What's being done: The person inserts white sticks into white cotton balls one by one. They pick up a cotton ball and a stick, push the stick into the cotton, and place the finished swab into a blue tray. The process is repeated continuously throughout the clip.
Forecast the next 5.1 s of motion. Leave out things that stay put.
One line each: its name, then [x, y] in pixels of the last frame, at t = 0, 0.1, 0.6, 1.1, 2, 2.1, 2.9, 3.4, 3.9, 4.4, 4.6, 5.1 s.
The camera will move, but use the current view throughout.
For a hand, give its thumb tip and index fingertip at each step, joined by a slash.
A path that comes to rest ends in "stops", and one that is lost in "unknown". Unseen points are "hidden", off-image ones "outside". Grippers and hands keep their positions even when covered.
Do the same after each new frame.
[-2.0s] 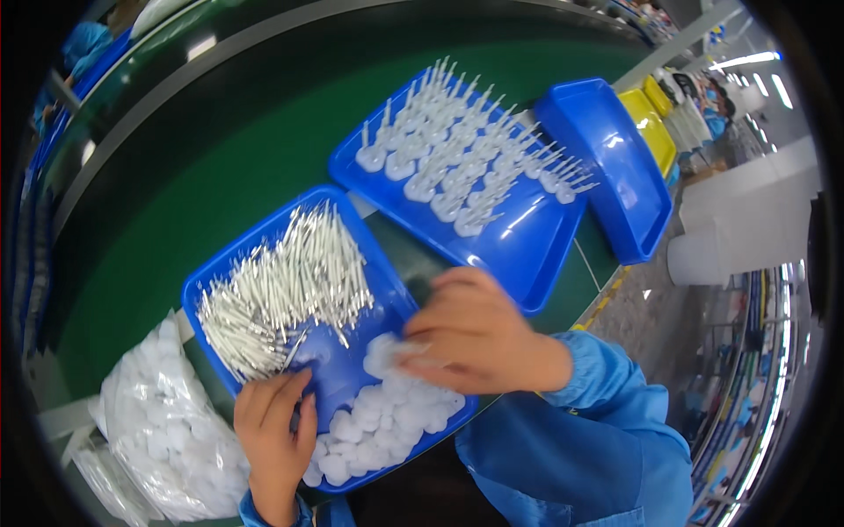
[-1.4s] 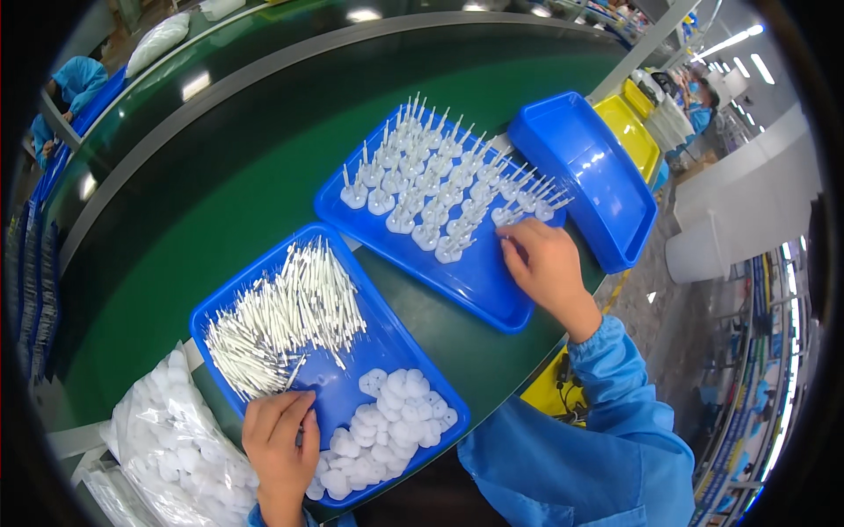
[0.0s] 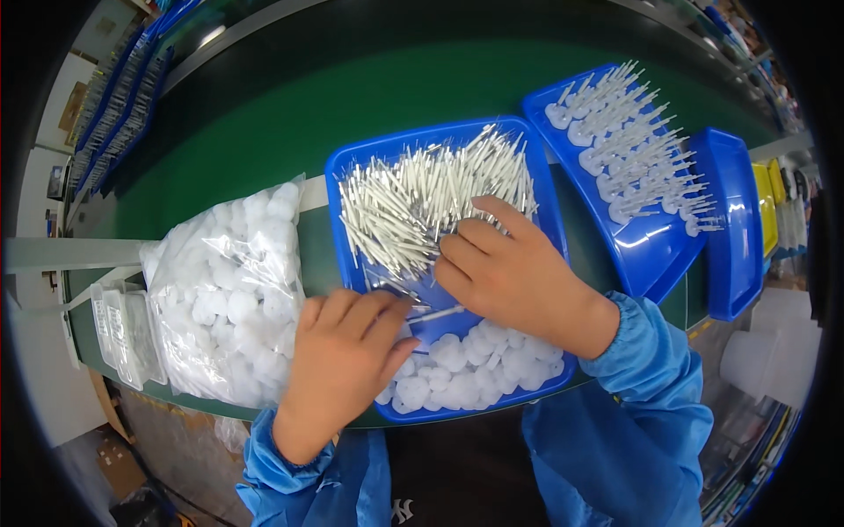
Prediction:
white round disc: hidden hidden hidden hidden [422, 231] [421, 231] [425, 235] [434, 242] [434, 248] [438, 247] [447, 255] [446, 258]
white metal-tipped stick: hidden hidden [409, 305] [488, 243] [474, 246] [474, 247] [460, 243] [468, 241] [451, 242] hidden hidden hidden
left hand: [400, 340]/[409, 311] [405, 352]/[413, 324] [382, 325]/[385, 315] [400, 342]/[408, 328] [425, 253]/[417, 201] [425, 251]/[415, 198] [422, 255]/[426, 213] [433, 266]/[432, 219] [430, 270]/[433, 224] [441, 272]/[424, 225] [445, 277]/[434, 238] [451, 279]/[436, 240]
right hand: [467, 273]/[465, 270] [474, 275]/[473, 274] [452, 295]/[449, 292] [473, 265]/[468, 249] [463, 253]/[457, 231] [463, 253]/[457, 232] [465, 257]/[457, 238] [459, 256]/[465, 236] [454, 252]/[463, 241] [462, 276]/[459, 228] [458, 281]/[456, 236] [460, 275]/[456, 234]

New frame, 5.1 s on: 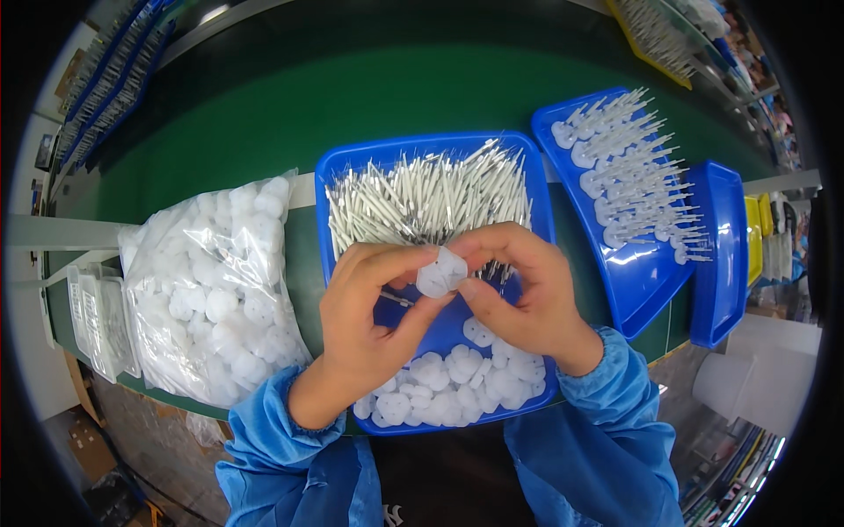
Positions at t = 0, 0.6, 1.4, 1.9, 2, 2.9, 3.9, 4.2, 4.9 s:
white round disc: [440, 273] [434, 271] [394, 253] [409, 257] [408, 254] [406, 251] [418, 263] [419, 264] [420, 275]
white metal-tipped stick: hidden hidden [425, 311] [436, 302] [435, 302] [441, 288] [447, 300] [441, 292] hidden
white metal-tipped stick: hidden [473, 284] [472, 260] [465, 263] [469, 264] [453, 264] [471, 274] [438, 261] hidden
left hand: [443, 293]/[434, 254] [430, 293]/[420, 251] [394, 265]/[397, 225] [410, 274]/[413, 232] [407, 273]/[408, 231] [410, 273]/[405, 230] [408, 280]/[421, 242] [408, 279]/[424, 242] [432, 300]/[421, 246]
right hand: [453, 291]/[453, 248] [486, 300]/[487, 276] [462, 269]/[471, 255] [448, 268]/[445, 252] [453, 271]/[449, 253] [450, 273]/[449, 253] [440, 274]/[448, 264] [443, 275]/[451, 266] [447, 289]/[445, 247]

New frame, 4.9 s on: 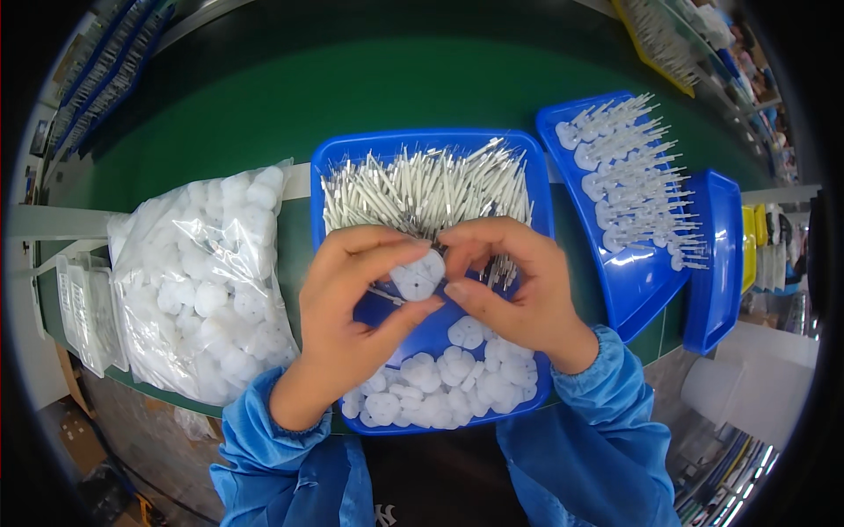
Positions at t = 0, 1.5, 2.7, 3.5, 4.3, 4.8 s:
white round disc: [417, 274] [399, 254] [409, 259] [415, 266] [430, 285] [441, 315]
white metal-tipped stick: hidden [411, 312] [436, 302] [458, 309] [439, 289] [428, 276]
white metal-tipped stick: hidden [436, 301] [443, 301] [462, 308] [445, 288] [434, 276]
white metal-tipped stick: hidden [459, 268] [439, 259] [462, 273] [452, 271] [445, 270]
left hand: [428, 299]/[419, 244] [393, 283]/[406, 211] [397, 284]/[413, 233] [426, 295]/[418, 234] [421, 308]/[447, 241] [394, 318]/[417, 249]
right hand: [444, 289]/[444, 245] [446, 280]/[435, 252] [428, 277]/[441, 271] [436, 278]/[448, 262] [445, 283]/[451, 260] [456, 320]/[457, 303]

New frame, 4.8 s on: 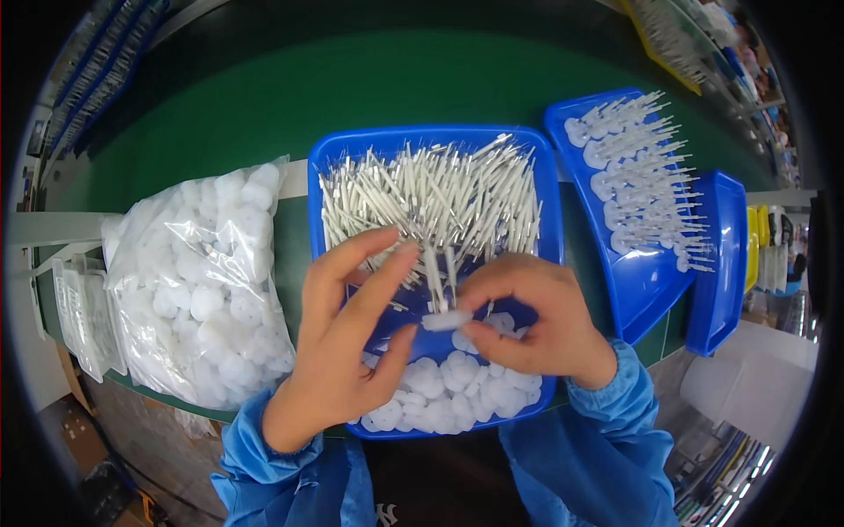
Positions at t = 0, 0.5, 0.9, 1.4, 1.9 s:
white round disc: [446, 320] [447, 325] [454, 323] [646, 273] [667, 262]
left hand: [397, 322]/[422, 252] [399, 337]/[429, 297] [419, 326]/[435, 301] [388, 328]/[401, 314] [405, 341]/[413, 322]
right hand: [461, 325]/[463, 307] [474, 327]/[465, 311] [468, 321]/[465, 309] [639, 295]/[654, 287] [649, 289]/[660, 276]

